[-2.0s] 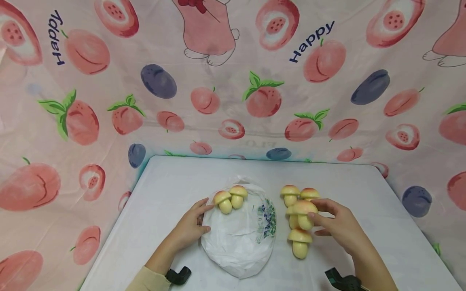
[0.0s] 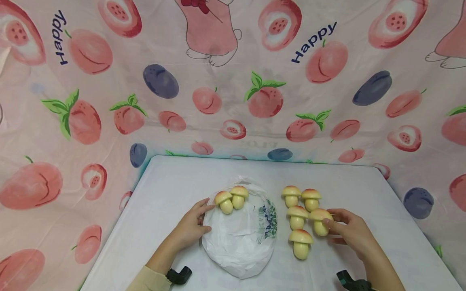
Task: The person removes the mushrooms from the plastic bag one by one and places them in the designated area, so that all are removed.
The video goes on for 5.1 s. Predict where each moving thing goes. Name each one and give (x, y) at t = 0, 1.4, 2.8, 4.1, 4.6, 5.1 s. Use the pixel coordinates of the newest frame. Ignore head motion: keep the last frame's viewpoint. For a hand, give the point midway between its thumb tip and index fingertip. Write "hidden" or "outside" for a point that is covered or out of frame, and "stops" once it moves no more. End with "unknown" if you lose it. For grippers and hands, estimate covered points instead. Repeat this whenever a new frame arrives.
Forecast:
right hand: (325, 213) (322, 214) (331, 213) (330, 205) (318, 203) (299, 200)

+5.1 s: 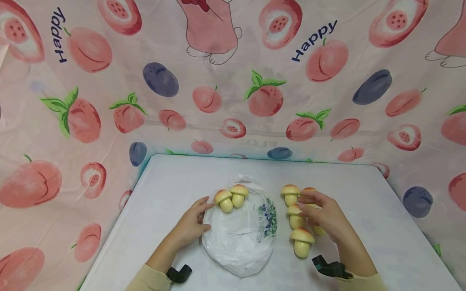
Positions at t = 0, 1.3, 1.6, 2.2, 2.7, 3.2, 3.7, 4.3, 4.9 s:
right hand: (299, 198) (266, 200) (260, 201) (252, 196) (249, 192) (246, 191) stops

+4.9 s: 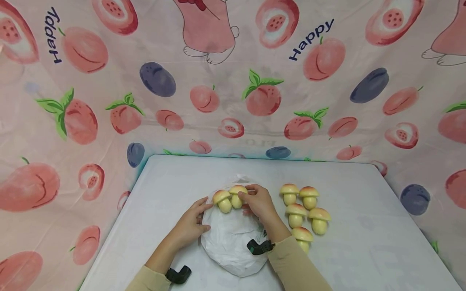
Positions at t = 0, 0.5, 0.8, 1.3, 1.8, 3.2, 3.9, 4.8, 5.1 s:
yellow toy mushroom with red-tinted cap: (237, 196) (238, 195) (240, 195) (241, 194) (245, 194) (273, 202) (285, 207) (307, 215) (312, 218)
right hand: (242, 190) (242, 189) (243, 189) (245, 187) (249, 187) (278, 195) (290, 200) (310, 207) (316, 210)

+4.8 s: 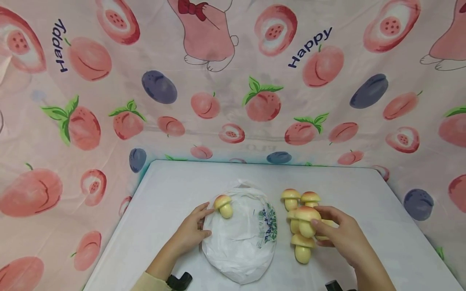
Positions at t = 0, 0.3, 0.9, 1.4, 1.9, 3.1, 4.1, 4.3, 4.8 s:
yellow toy mushroom with red-tinted cap: (307, 221) (313, 224) (321, 229) (326, 236) (329, 243) (327, 251) stops
right hand: (311, 213) (317, 216) (326, 221) (331, 227) (332, 233) (328, 244) (331, 243) (333, 242) (341, 238)

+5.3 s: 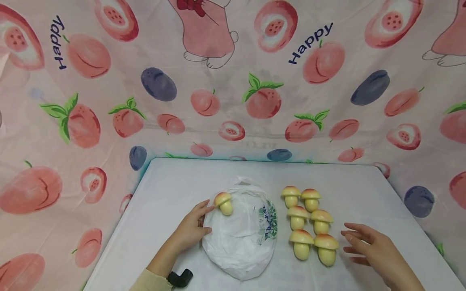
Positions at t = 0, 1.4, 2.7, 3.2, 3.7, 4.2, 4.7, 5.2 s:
right hand: (344, 227) (315, 211) (274, 205) (265, 203) (256, 203) (247, 200) (241, 197) (236, 196)

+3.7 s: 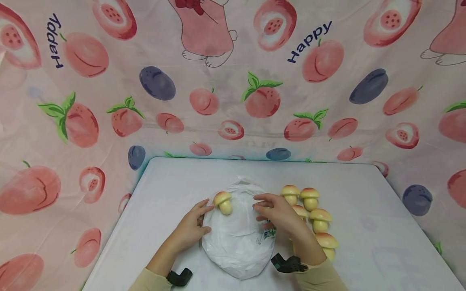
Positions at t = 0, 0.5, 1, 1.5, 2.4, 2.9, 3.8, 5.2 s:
yellow toy mushroom with red-tinted cap: (224, 203) (224, 203) (224, 203) (224, 203) (224, 202) (223, 203) (227, 203) (244, 200)
right hand: (255, 202) (246, 199) (240, 197) (235, 195) (227, 194) (225, 195) (230, 195) (247, 193)

